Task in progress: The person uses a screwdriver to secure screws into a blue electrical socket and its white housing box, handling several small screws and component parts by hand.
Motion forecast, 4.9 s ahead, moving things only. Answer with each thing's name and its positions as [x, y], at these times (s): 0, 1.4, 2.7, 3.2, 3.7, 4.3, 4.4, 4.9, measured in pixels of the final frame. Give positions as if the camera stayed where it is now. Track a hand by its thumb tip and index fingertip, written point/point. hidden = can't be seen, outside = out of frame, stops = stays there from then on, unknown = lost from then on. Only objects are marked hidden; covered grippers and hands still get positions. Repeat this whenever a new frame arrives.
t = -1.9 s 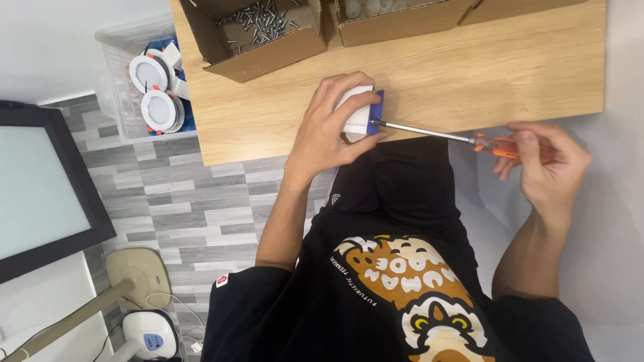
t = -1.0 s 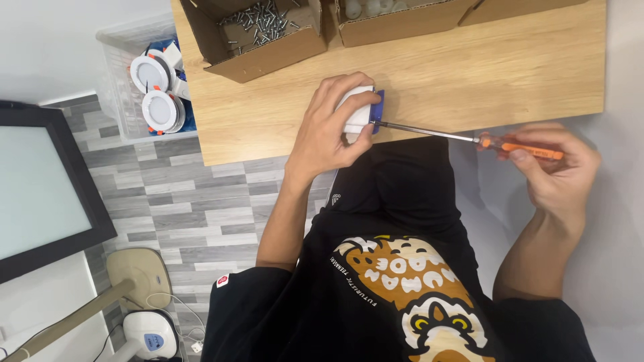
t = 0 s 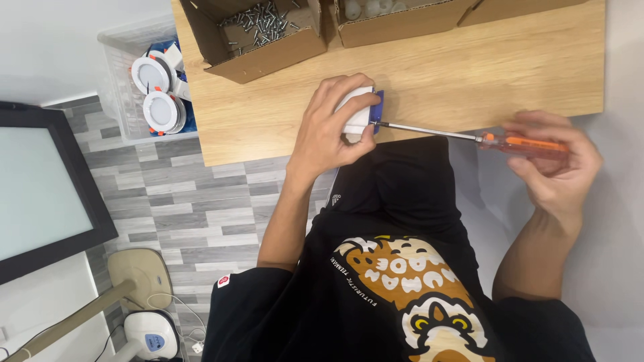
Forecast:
orange-handled screwdriver: [480, 139] [498, 144] [497, 135] [485, 134] [483, 136] [480, 139] [478, 140] [482, 135]
small silver screw: [373, 124] [256, 32] hidden hidden hidden hidden hidden hidden
left hand: [371, 122]/[376, 102] [264, 24]/[252, 37] [382, 120]/[371, 105] [378, 120]/[378, 107] [379, 121]/[385, 109] stops
right hand: [509, 161]/[530, 133] [540, 162]/[546, 150] [568, 151]/[565, 139] [551, 143]/[551, 136] [534, 135]/[527, 132] [537, 148]/[521, 131] [538, 129]/[516, 132] [521, 150]/[540, 130]

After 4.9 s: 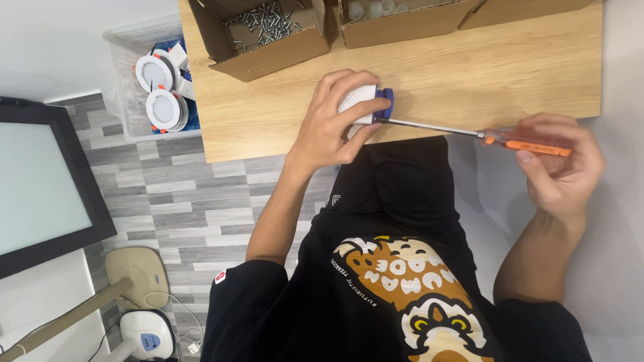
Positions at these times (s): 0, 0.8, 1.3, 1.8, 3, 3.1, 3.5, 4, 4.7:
right hand: [520, 150]/[538, 130] [544, 147]/[525, 128] [517, 150]/[529, 143] [524, 132]/[514, 135] [536, 134]/[524, 122] [527, 131]/[520, 126] [509, 152]/[534, 136] [512, 149]/[529, 136] [522, 136]/[528, 130]

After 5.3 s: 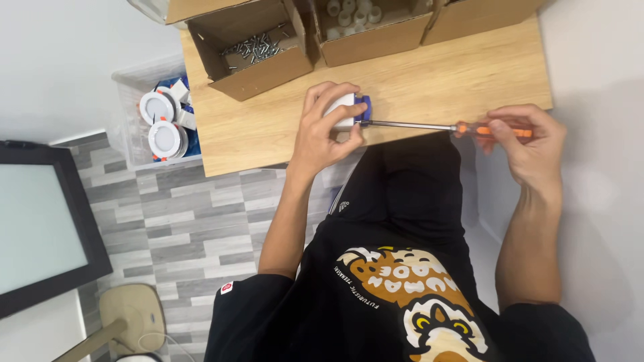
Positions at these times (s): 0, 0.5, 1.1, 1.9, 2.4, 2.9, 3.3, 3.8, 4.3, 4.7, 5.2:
orange-handled screwdriver: [453, 128] [466, 125] [476, 82] [462, 93] [470, 94] [467, 104] [460, 118] [462, 124] [462, 116] [456, 113] [452, 113]
blue electrical socket: [363, 109] [364, 114] [367, 121] [367, 113] [365, 105] [357, 97] [354, 97] [347, 103] [351, 102] [356, 104] [357, 105]
small silver screw: [358, 123] [365, 121] [301, 48] hidden hidden hidden hidden hidden hidden hidden hidden
left hand: [357, 122]/[363, 110] [366, 121]/[366, 115] [297, 53]/[297, 49] [370, 116]/[355, 94] [374, 119]/[355, 90] [367, 112]/[350, 108] [359, 112]/[355, 102] [348, 116]/[346, 105] [350, 116]/[353, 105] [358, 121]/[357, 106] [358, 121]/[358, 106]
right hand: [492, 119]/[491, 118] [504, 134]/[512, 129] [520, 84]/[530, 81] [516, 91]/[519, 83] [524, 89]/[531, 82] [523, 89]/[534, 85] [512, 106]/[523, 104] [511, 107]/[522, 105] [512, 99]/[523, 98] [507, 96]/[514, 99] [501, 99]/[509, 99]

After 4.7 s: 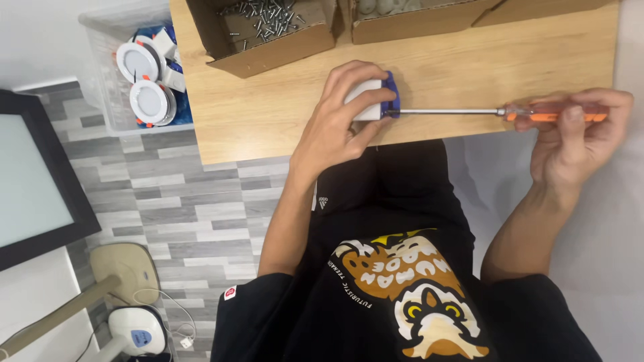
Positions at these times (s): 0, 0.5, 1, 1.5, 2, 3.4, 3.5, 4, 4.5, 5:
orange-handled screwdriver: [502, 112] [498, 112] [498, 115] [497, 112] [497, 115] [489, 125] stops
left hand: [390, 116]/[392, 99] [390, 117]/[394, 100] [389, 118]/[395, 101] [391, 120]/[396, 103] [389, 121]/[395, 105] [385, 121]/[392, 110] [384, 121]/[393, 110] [385, 122]/[392, 112] [384, 124]/[391, 112] [380, 127]/[390, 113]
right hand: [573, 102]/[577, 103] [567, 106]/[572, 104] [567, 108]/[567, 108] [567, 105]/[565, 105] [565, 108]/[565, 108] [536, 135]/[546, 115] [550, 111]/[526, 120] [526, 142]/[554, 122] [532, 130]/[549, 119] [541, 112]/[537, 115]

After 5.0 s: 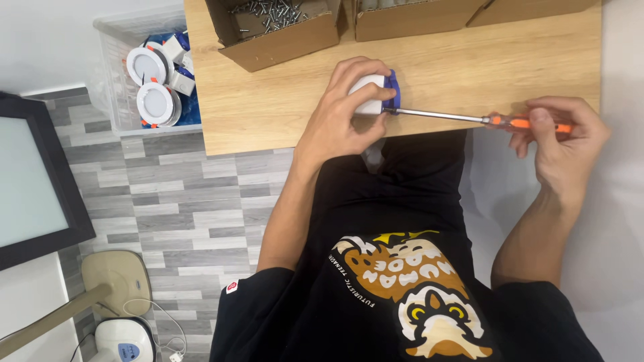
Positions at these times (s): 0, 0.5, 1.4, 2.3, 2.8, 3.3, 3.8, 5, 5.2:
orange-handled screwdriver: [486, 120] [487, 118] [486, 123] [492, 116] [490, 119] [488, 121] [490, 118] [497, 119] [500, 120]
right hand: [535, 104]/[531, 109] [535, 115]/[536, 100] [535, 109]/[536, 104] [526, 130]/[550, 115] [532, 122]/[542, 114] [539, 104]/[527, 115] [523, 135]/[542, 110] [539, 128]/[546, 119] [545, 130]/[550, 120]

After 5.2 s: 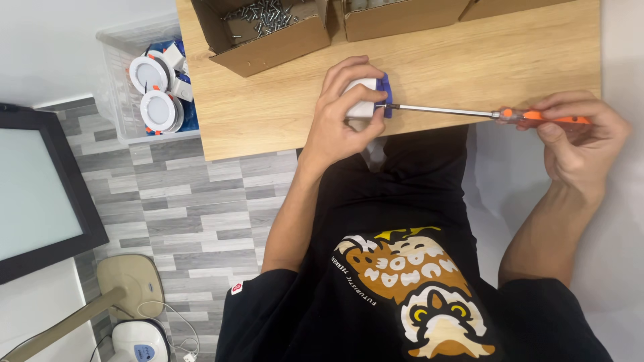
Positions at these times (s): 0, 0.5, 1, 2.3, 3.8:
orange-handled screwdriver: [495, 115] [504, 110] [501, 71] [460, 58] [536, 108]
white housing box: [360, 98] [358, 98] [359, 104] [373, 96] [394, 128]
blue electrical socket: [383, 96] [383, 98] [385, 103] [377, 93] [456, 104]
left hand: [382, 108]/[383, 103] [380, 98]/[380, 97] [262, 3]/[246, 18] [398, 121]/[399, 69] [474, 169]/[471, 102]
right hand: [542, 124]/[547, 113] [553, 123]/[560, 111] [537, 77]/[548, 77] [473, 68]/[482, 50] [480, 52]/[481, 47]

